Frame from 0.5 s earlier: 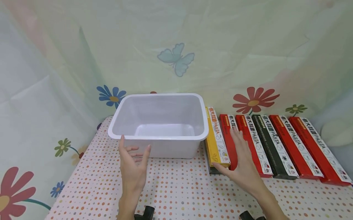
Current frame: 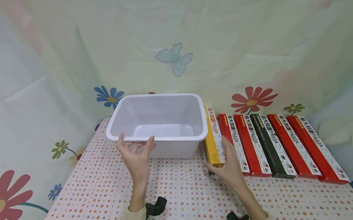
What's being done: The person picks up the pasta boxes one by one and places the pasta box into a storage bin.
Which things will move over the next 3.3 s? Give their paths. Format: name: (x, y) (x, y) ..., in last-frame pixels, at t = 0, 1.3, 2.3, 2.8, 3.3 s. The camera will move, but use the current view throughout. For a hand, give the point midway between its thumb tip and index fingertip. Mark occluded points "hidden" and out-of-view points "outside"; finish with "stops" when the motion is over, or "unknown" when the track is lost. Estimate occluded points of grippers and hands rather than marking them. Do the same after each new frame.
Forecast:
yellow pasta box: (213, 136) (214, 137) (238, 130) (200, 104) (168, 120)
right hand: (220, 148) (226, 152) (259, 150) (230, 117) (195, 120)

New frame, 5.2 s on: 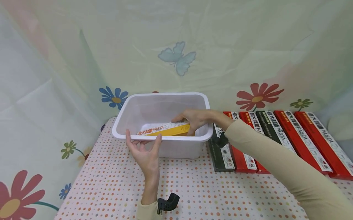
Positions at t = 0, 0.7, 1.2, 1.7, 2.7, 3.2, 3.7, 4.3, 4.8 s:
dark green pasta box: (222, 150) (222, 150) (222, 150) (222, 150) (220, 140) (219, 140) (218, 140) (218, 141) (224, 150)
right hand: (187, 130) (183, 126) (215, 114) (248, 132) (230, 155) (228, 157) (226, 156) (229, 157) (239, 166)

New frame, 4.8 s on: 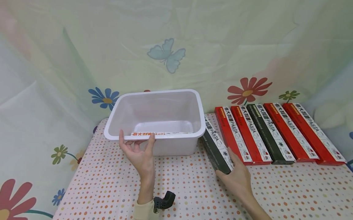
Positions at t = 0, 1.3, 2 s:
dark green pasta box: (216, 145) (205, 106) (170, 119)
right hand: (232, 159) (235, 119) (186, 116)

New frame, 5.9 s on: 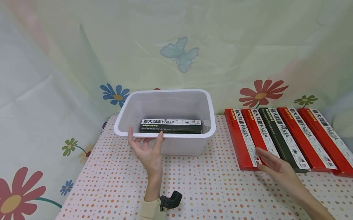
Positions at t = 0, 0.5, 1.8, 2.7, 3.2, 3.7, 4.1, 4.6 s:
red pasta box: (242, 139) (242, 139) (238, 138) (237, 138) (236, 139) (247, 144) (257, 119) (216, 83)
right hand: (264, 154) (263, 151) (251, 154) (249, 154) (253, 155) (267, 160) (281, 139) (248, 99)

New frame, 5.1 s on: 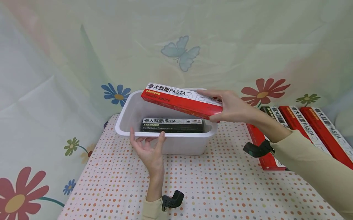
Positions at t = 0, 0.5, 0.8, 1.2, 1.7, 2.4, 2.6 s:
red pasta box: (182, 101) (173, 122) (169, 125) (168, 126) (168, 125) (170, 129) (170, 129)
right hand: (210, 104) (196, 119) (190, 123) (189, 124) (190, 124) (191, 117) (200, 112)

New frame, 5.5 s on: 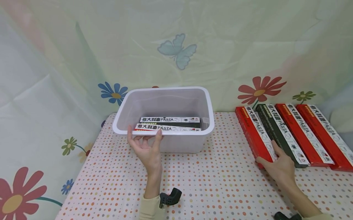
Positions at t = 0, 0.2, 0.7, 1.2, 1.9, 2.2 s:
red pasta box: (256, 136) (257, 136) (258, 124) (229, 102) (179, 103) (171, 111)
right hand: (276, 148) (278, 149) (283, 139) (256, 119) (206, 104) (194, 108)

